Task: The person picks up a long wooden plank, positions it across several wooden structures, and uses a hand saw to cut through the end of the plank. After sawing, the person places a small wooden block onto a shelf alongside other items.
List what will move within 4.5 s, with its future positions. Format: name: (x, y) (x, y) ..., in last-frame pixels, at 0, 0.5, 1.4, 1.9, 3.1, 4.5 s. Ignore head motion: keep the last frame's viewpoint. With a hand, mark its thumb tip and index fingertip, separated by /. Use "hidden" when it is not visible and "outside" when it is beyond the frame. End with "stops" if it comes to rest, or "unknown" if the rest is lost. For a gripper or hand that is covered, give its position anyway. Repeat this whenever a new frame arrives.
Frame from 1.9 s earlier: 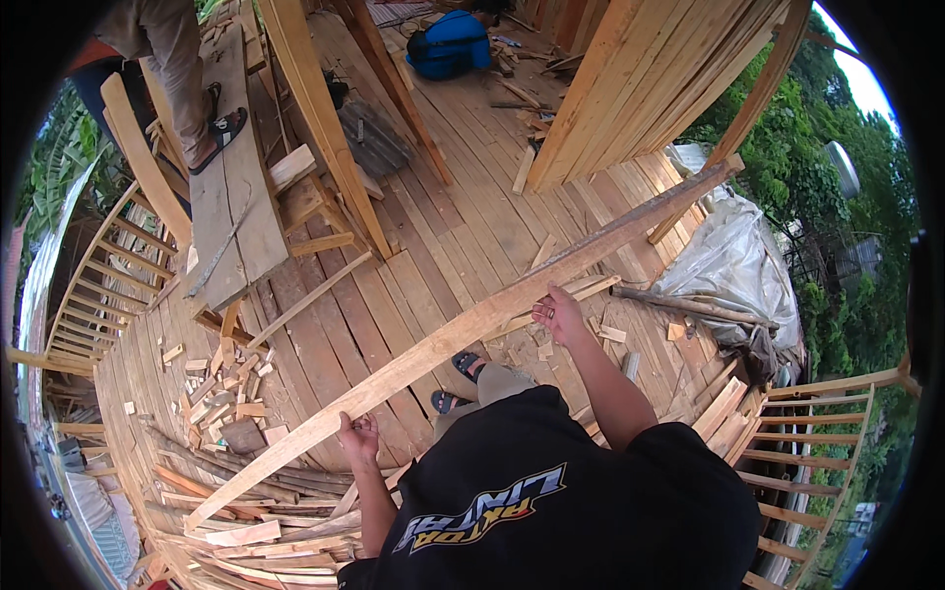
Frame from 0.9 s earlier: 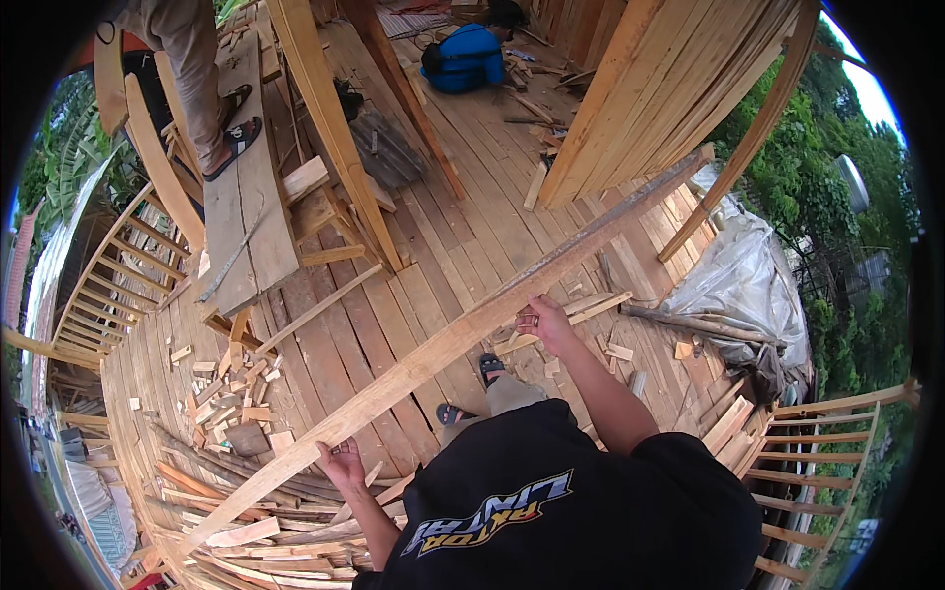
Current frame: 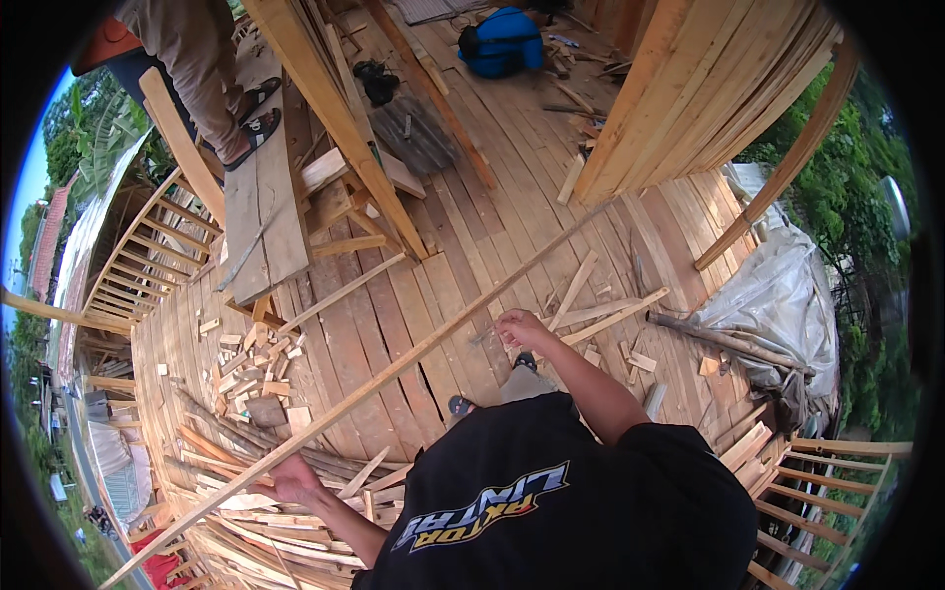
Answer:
long wooden plank: (381, 381) (405, 347) (361, 213) (351, 174) (393, 191) (378, 568)
left hand: (246, 483)/(253, 453) (244, 506)/(235, 458) (412, 189)/(379, 173) (368, 170)/(345, 163) (384, 199)/(344, 196) (400, 544)/(374, 535)
right hand: (501, 324)/(501, 323) (592, 348)/(598, 353) (573, 285)/(572, 288) (566, 289)/(569, 290) (576, 298)/(579, 302) (505, 415)/(487, 419)

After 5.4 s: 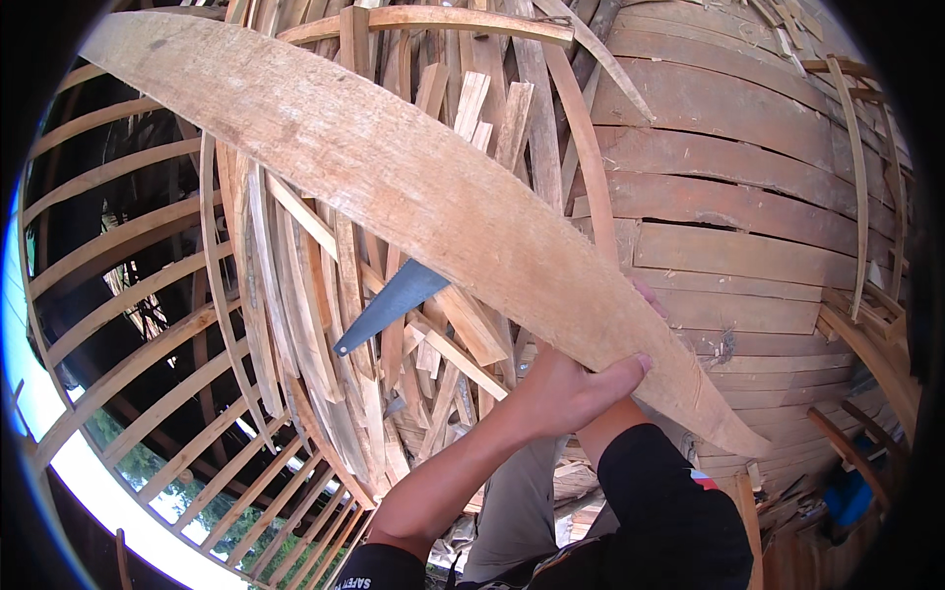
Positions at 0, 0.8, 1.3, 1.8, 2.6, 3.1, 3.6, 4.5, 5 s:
long wooden plank: (428, 199) (764, 554) hidden hidden hidden hidden hidden outside (770, 588)
hand saw: (402, 295) (707, 529) outside outside outside hidden outside outside hidden
left hand: (639, 365)/(637, 298) outside unknown
right hand: (536, 317)/(543, 307) (678, 471)/(689, 457) (669, 559)/(672, 551) (586, 583)/(593, 576) outside outside outside outside outside

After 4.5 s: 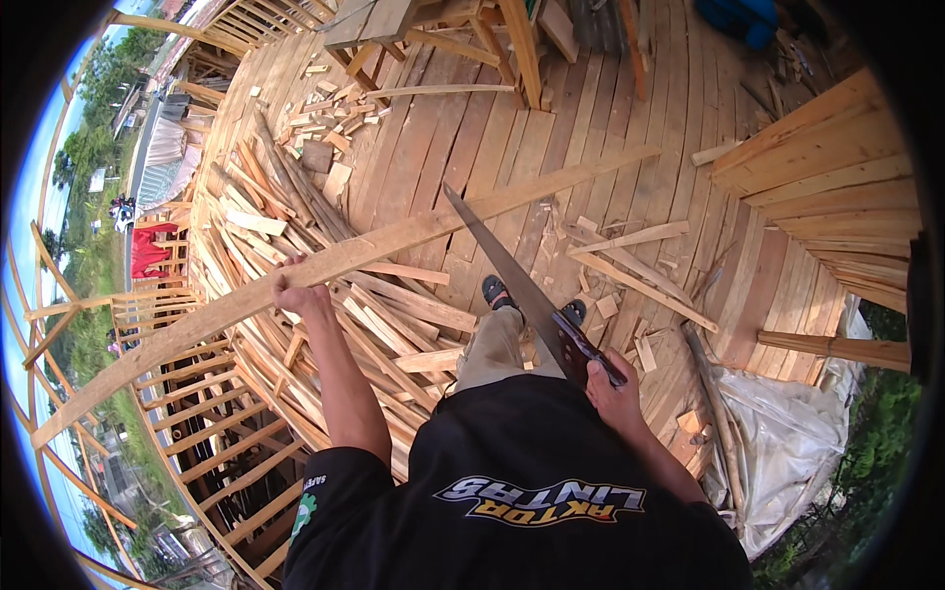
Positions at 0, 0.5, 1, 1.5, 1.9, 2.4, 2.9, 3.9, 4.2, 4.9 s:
long wooden plank: (343, 258) (349, 254) (343, 274) (330, 313) (391, 311) (549, 320) (585, 303) (520, 211) (529, 209) (522, 203)
hand saw: (534, 302) (481, 242) (528, 194) (463, 225) (511, 272) (541, 263) (543, 248) (519, 307) (532, 327) (525, 328)
left hand: (282, 274)/(280, 262) (286, 276)/(285, 264) (240, 302)/(244, 285) (233, 319)/(244, 299) (284, 299)/(295, 282) (351, 294)/(360, 285) (423, 292)/(402, 253) (514, 233)/(510, 204) (522, 230)/(517, 202) (516, 223)/(512, 196)
right hand: (588, 361)/(594, 378) (520, 272)/(528, 291) (546, 287)/(547, 270) (503, 290)/(518, 267) (529, 316)/(549, 298) (542, 308)/(561, 288) (546, 299)/(560, 278) (502, 405)/(521, 421) (505, 427)/(520, 445) (495, 432)/(507, 451)

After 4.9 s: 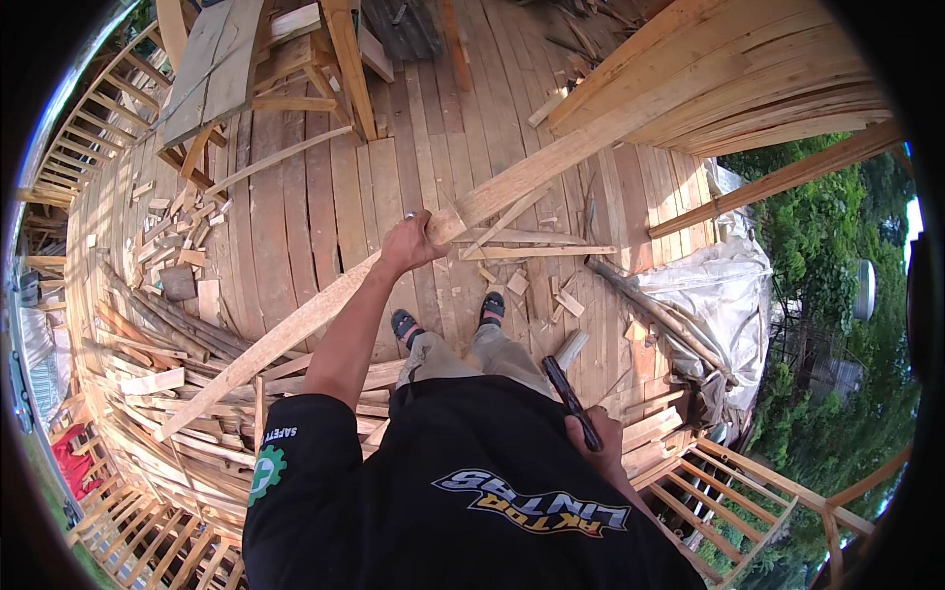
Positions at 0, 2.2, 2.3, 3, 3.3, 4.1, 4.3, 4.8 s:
long wooden plank: (443, 226) (507, 258) (511, 263) (513, 267) (508, 263) (506, 263) (505, 261) (498, 228)
hand saw: (529, 327) (563, 314) (558, 294) (580, 332) (584, 355) (572, 325) (577, 331) (585, 319)
left hand: (447, 247)/(429, 224) (522, 281)/(501, 247) (528, 287)/(507, 253) (524, 289)/(505, 259) (523, 285)/(502, 256) (521, 282)/(500, 250) (517, 283)/(497, 255) (508, 247)/(483, 220)
right hand: (565, 422)/(582, 429) (585, 387)/(595, 400) (578, 369)/(588, 382) (608, 423)/(615, 436) (608, 429)/(617, 441) (599, 408)/(609, 419) (606, 409)/(617, 421) (619, 419)/(629, 433)

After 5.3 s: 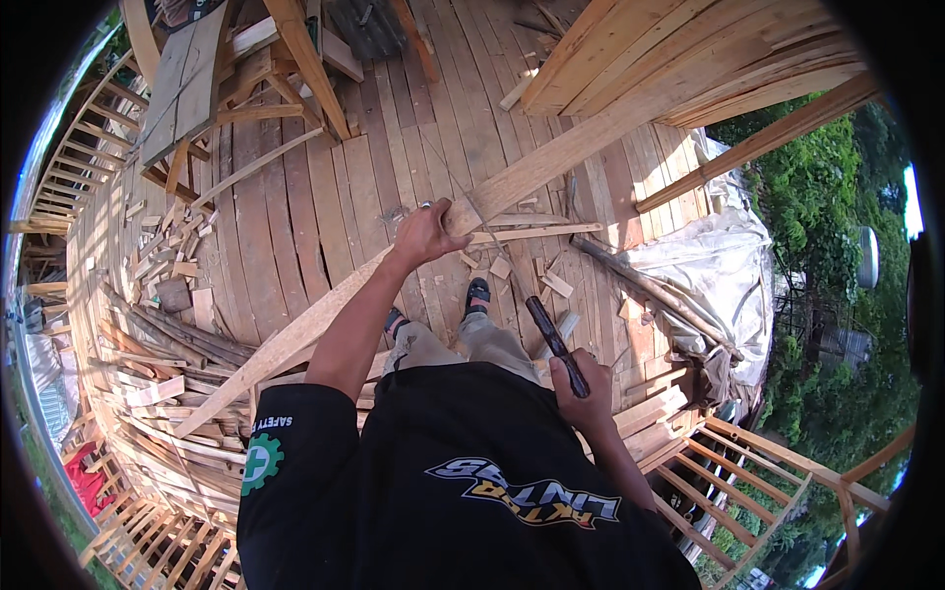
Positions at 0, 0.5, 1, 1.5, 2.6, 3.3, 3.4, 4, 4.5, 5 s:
long wooden plank: (455, 220) (469, 240) (464, 221) (462, 227) (491, 257) (477, 251) (477, 253) (509, 286) (492, 263) (483, 262)
hand saw: (518, 280) (529, 293) (544, 315) (565, 342) (534, 288) (548, 318) (552, 332) (534, 285) (520, 272) (550, 327)
left hand: (467, 242)/(445, 215) (479, 262)/(460, 231) (474, 241)/(453, 214) (475, 245)/(455, 216) (500, 277)/(483, 251) (488, 267)/(471, 243) (487, 271)/(470, 248) (514, 308)/(498, 281) (499, 284)/(482, 258) (490, 283)/(474, 256)
right hand: (558, 372)/(572, 386) (564, 376)/(579, 389) (585, 418)/(601, 430) (607, 446)/(622, 455) (561, 364)/(577, 382) (588, 406)/(600, 418) (592, 420)/(604, 432) (556, 347)/(568, 361) (542, 340)/(558, 353) (581, 408)/(595, 416)

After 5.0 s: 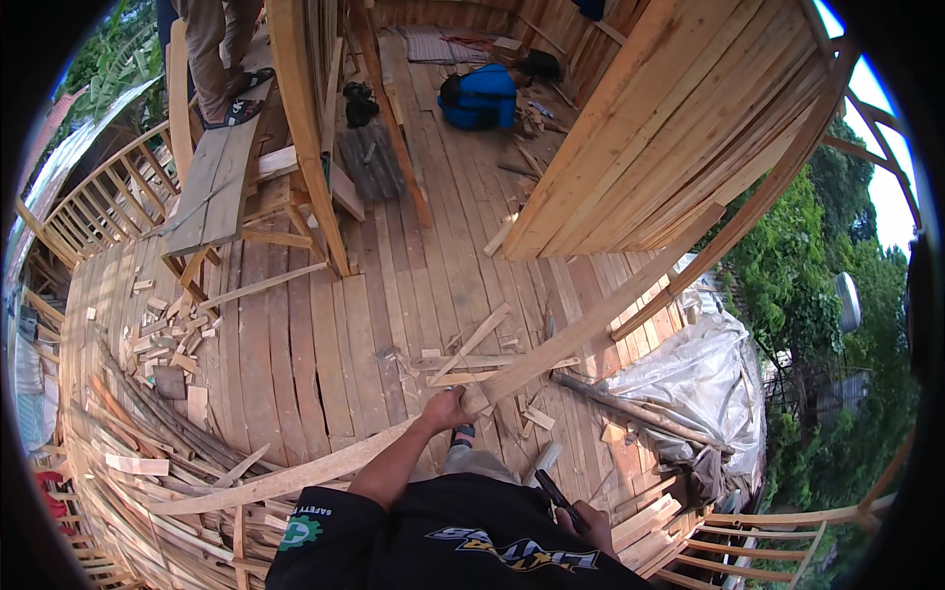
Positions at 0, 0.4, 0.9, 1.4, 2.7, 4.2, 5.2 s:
long wooden plank: (470, 400) (463, 387) (365, 435) (340, 442) hidden hidden hidden
hand saw: (526, 451) (522, 444) (517, 414) (539, 400) (550, 377) (506, 421) (515, 384)
left hand: (475, 417)/(461, 394) (473, 406)/(456, 389) (477, 397)/(462, 374) (455, 396)/(440, 370) (397, 540)/(393, 535) (392, 348)/(391, 337) (417, 386)/(412, 376)
right hand: (556, 515)/(570, 521) (556, 503)/(568, 511) (557, 483)/(567, 496) (563, 461)/(568, 478) (566, 396)/(572, 402) (496, 447)/(500, 449) (502, 422)/(507, 425)

